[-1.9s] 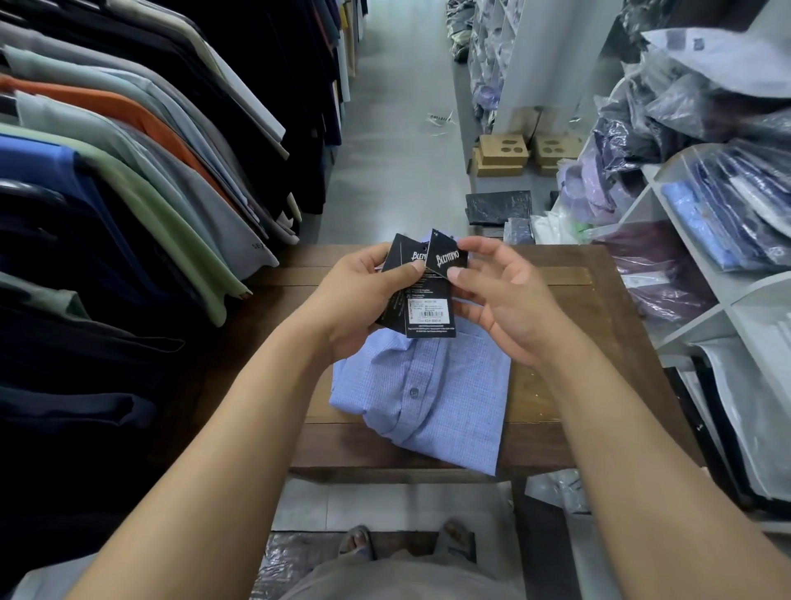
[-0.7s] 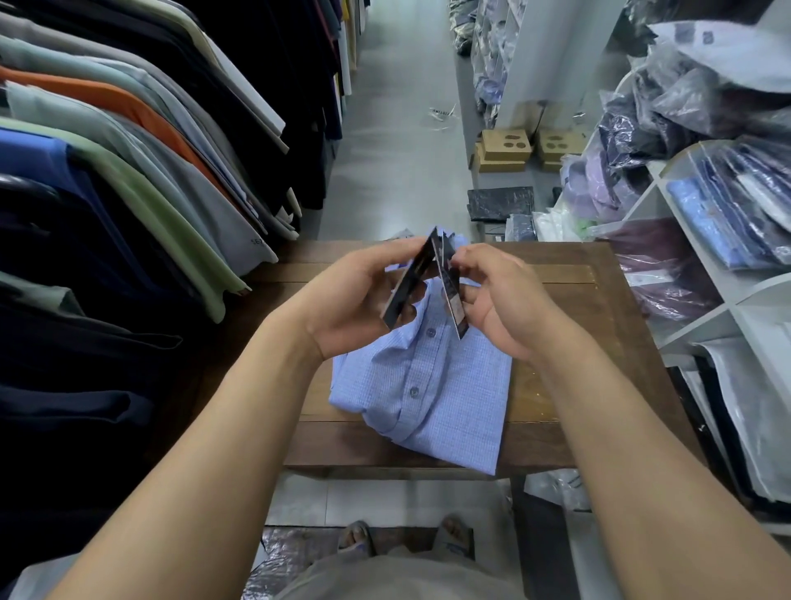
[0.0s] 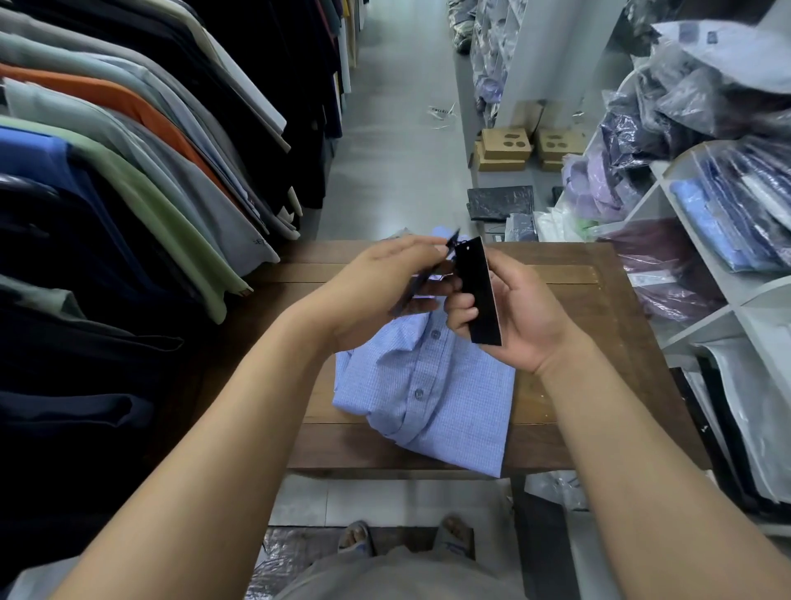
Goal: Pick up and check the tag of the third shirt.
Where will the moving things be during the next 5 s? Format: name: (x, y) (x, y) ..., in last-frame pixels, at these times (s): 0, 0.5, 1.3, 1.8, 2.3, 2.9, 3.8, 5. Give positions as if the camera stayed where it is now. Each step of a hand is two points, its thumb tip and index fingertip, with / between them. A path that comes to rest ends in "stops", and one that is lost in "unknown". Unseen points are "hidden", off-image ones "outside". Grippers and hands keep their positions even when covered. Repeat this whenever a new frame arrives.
black hang tags: (470, 287) (428, 271) (433, 268) (440, 268) (438, 272) (441, 262) stops
left hand: (440, 253)/(453, 253) (413, 238)/(438, 249) (427, 258)/(444, 242) (430, 298)/(445, 235) (422, 323)/(430, 221) (423, 310)/(428, 230) (426, 312)/(429, 231) (426, 289)/(434, 231)
right hand: (464, 246)/(446, 268) (447, 252)/(469, 258) (438, 280)/(458, 267) (465, 292)/(483, 272) (468, 317)/(480, 289) (459, 302)/(479, 281) (458, 305)/(477, 282) (464, 300)/(475, 273)

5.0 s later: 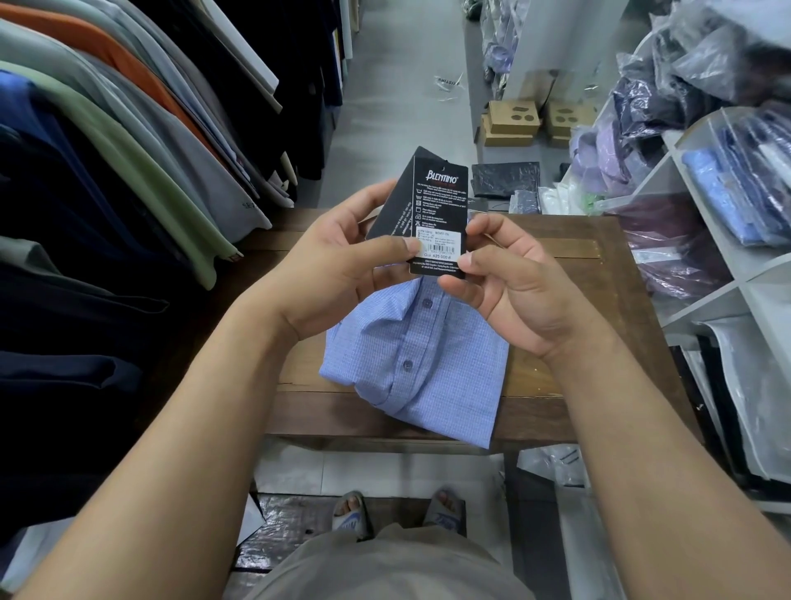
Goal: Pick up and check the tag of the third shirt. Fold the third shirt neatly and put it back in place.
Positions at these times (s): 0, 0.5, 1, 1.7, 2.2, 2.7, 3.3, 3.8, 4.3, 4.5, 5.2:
blue checked shirt: (418, 346) (418, 346) (418, 346) (418, 346) (418, 346) (418, 346) (411, 325) (408, 324) (413, 326) (413, 325) (421, 337)
black hang tags: (433, 214) (434, 217) (429, 257) (390, 262) (390, 297) (364, 333) (326, 325) (319, 335) (325, 331) (320, 336) hidden
left hand: (413, 248)/(424, 185) (410, 259)/(420, 196) (417, 267)/(433, 260) (392, 220)/(419, 242) (380, 278)/(391, 264) (395, 280)/(395, 248) (372, 243)/(376, 256) (362, 243)/(369, 253) (364, 246)/(363, 263) (358, 250)/(358, 264) (411, 249)/(396, 261)
right hand: (454, 262)/(466, 232) (454, 261)/(468, 238) (470, 215)/(474, 250) (402, 272)/(405, 280) (419, 279)/(400, 239) (397, 259)/(386, 267) (441, 247)/(432, 244) (436, 243)/(426, 243) (448, 244)/(438, 247) (441, 249)/(432, 251) (437, 265)/(442, 264)

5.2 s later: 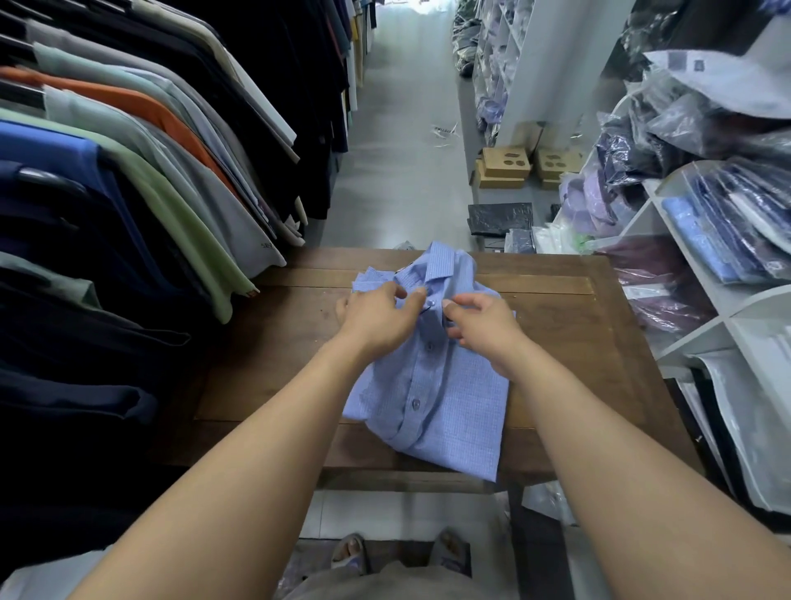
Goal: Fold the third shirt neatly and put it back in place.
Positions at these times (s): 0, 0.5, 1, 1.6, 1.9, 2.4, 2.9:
blue checked shirt: (431, 369) (430, 368) (408, 361) (395, 394) (387, 396) (381, 370) (471, 385)
left hand: (420, 286)/(405, 297) (408, 295)/(415, 297) (377, 299)/(383, 293) (422, 261)/(414, 293) (380, 311)/(396, 305) (402, 274)/(399, 293) (470, 222)/(511, 241)
right hand: (443, 301)/(447, 299) (481, 310)/(475, 300) (470, 282)/(456, 298) (392, 350)/(404, 343) (424, 331)/(418, 336) (466, 367)/(481, 329) (492, 323)/(486, 316)

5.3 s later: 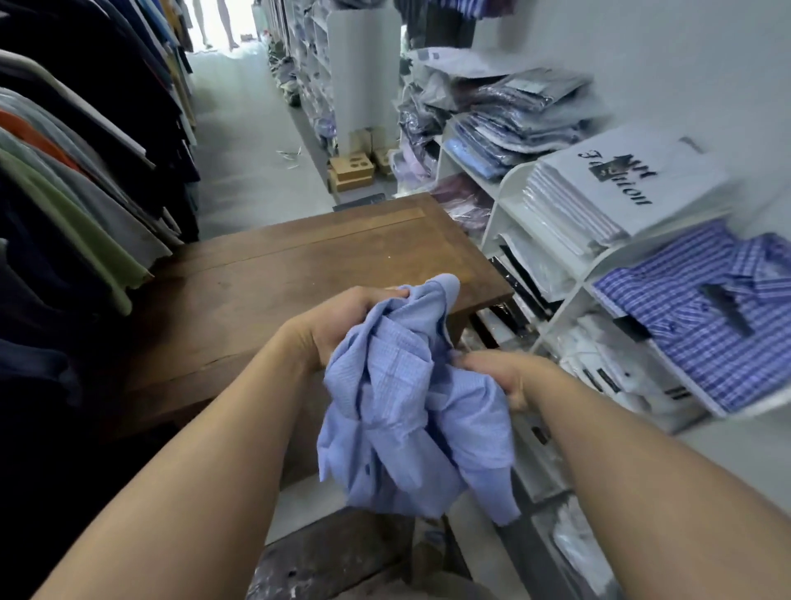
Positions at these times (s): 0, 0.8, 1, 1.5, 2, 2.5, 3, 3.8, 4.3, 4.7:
blue checked shirt: (414, 398) (388, 330) (358, 293) (344, 287) (338, 283) (354, 303) (355, 303) (346, 308) (343, 307) (337, 311)
left hand: (413, 305)/(411, 315) (282, 292)/(297, 294) (285, 278)/(285, 285) (238, 248)/(247, 253) (226, 226)/(235, 229) (284, 257)/(278, 249) (271, 285)/(251, 260) (259, 296)/(215, 293) (264, 288)/(232, 280) (253, 301)/(210, 307)
right hand: (437, 382)/(441, 401) (452, 264)/(454, 265) (432, 239)/(428, 234) (403, 222)/(393, 222) (383, 203)/(375, 204) (377, 232)/(384, 239) (390, 237)/(398, 245) (405, 247)/(407, 247) (398, 259)/(406, 262) (401, 250)/(403, 257)

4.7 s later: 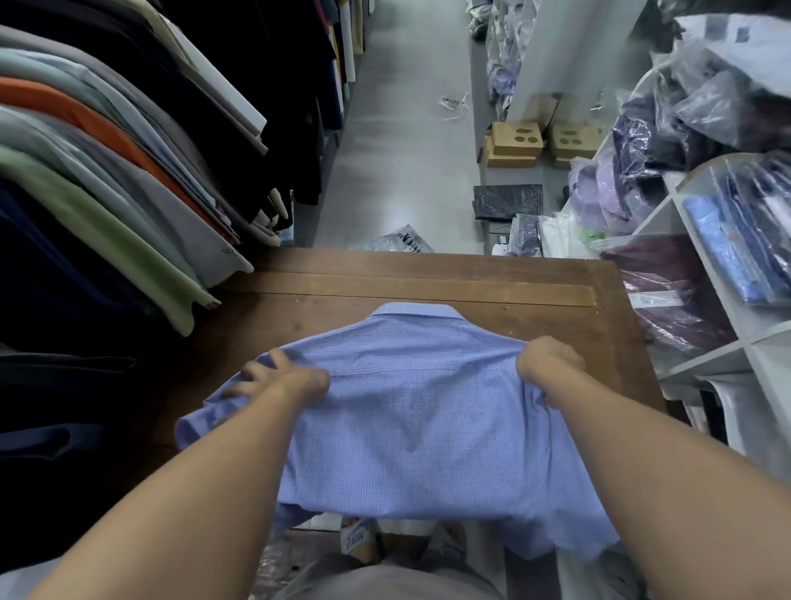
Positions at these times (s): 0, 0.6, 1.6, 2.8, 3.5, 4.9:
blue checked shirt: (414, 418) (428, 407) (409, 397) (408, 394) (408, 394) (397, 407)
left hand: (315, 374)/(268, 359) (397, 351)/(351, 314) (361, 291)/(371, 286) (338, 350)/(285, 329) (367, 355)/(323, 331) (259, 497)/(227, 499)
right hand: (537, 368)/(536, 375) (484, 351)/(522, 314) (495, 309)/(491, 310) (484, 355)/(536, 339) (442, 367)/(483, 337) (515, 524)/(556, 535)

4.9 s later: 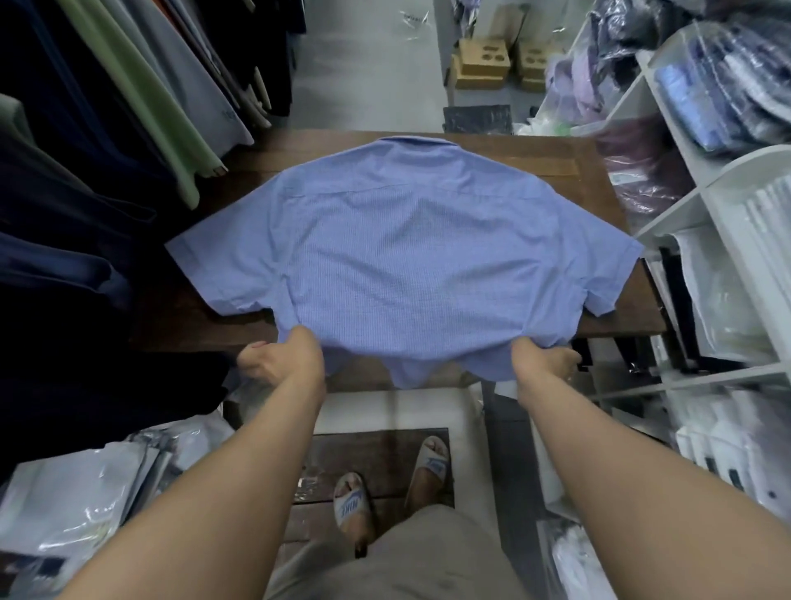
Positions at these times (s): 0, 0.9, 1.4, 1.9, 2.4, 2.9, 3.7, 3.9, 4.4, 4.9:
blue checked shirt: (414, 257) (412, 280) (409, 273) (411, 260) stops
left hand: (296, 340)/(264, 347) (259, 328)/(261, 345) (262, 332)/(259, 336) (245, 333)/(224, 333) (345, 311)/(297, 289) (412, 314)/(366, 266) (446, 328)/(400, 263) (446, 306)/(397, 260) (440, 257)/(387, 227) (447, 216)/(418, 182)
right hand: (520, 345)/(552, 353) (589, 340)/(587, 359) (525, 341)/(561, 325) (476, 324)/(505, 306) (452, 328)/(485, 298) (492, 312)/(527, 293) (515, 317)/(554, 301) (537, 305)/(566, 296) (505, 257)/(534, 234) (459, 224)/(484, 199)

